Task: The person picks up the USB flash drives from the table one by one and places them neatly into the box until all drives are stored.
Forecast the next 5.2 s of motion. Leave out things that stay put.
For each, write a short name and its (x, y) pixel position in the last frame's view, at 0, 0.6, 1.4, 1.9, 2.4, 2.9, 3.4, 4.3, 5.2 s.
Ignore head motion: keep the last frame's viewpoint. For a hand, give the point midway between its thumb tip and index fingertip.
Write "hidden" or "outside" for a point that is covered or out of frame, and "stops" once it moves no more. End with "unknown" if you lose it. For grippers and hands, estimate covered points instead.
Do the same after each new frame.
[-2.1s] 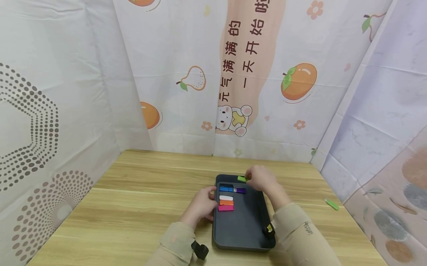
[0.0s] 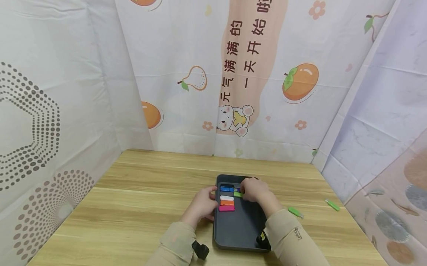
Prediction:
right hand: (242, 197) (243, 193) (253, 177) (264, 177) (277, 186) (289, 194) (294, 203) (299, 215) (301, 217)

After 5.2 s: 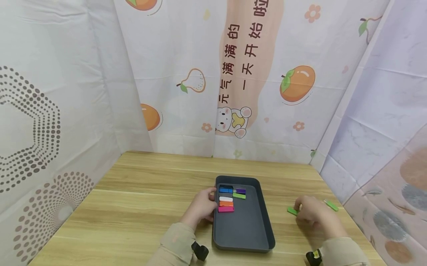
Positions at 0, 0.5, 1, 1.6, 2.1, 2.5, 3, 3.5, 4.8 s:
green USB flash drive: (293, 211) (293, 211) (292, 207) (291, 200) (290, 192) (288, 188) (282, 182) (274, 178) (255, 179)
right hand: (299, 217) (300, 217) (300, 215) (296, 205) (294, 199) (293, 193) (287, 188) (279, 183) (259, 184)

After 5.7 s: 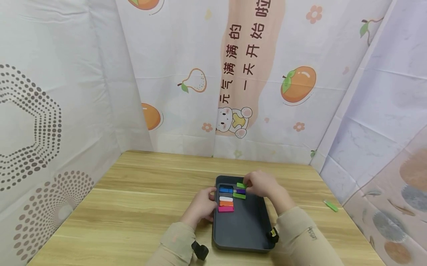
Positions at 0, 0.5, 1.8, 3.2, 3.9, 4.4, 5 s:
green USB flash drive: (242, 185) (239, 191) (238, 197) stops
right hand: (246, 190) (243, 195) (241, 202) (243, 201) (246, 186) (257, 176) (276, 172)

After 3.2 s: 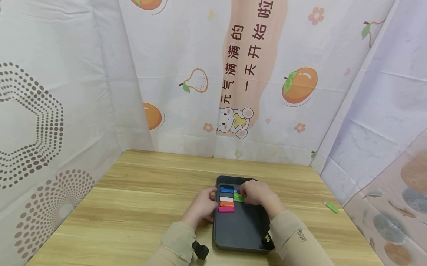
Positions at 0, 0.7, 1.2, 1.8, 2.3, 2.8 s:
right hand: (243, 201) (247, 186) (258, 176) (277, 173) (289, 177) (299, 185)

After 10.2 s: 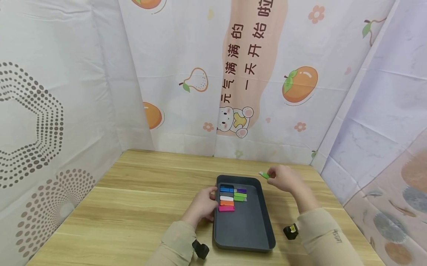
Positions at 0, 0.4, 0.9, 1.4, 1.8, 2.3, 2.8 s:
green USB flash drive: (265, 175) (256, 178) (248, 184) (243, 192) (240, 196) (240, 200) (239, 203)
right hand: (269, 181) (260, 183) (252, 190) (248, 196) (247, 200) (245, 204) (244, 206)

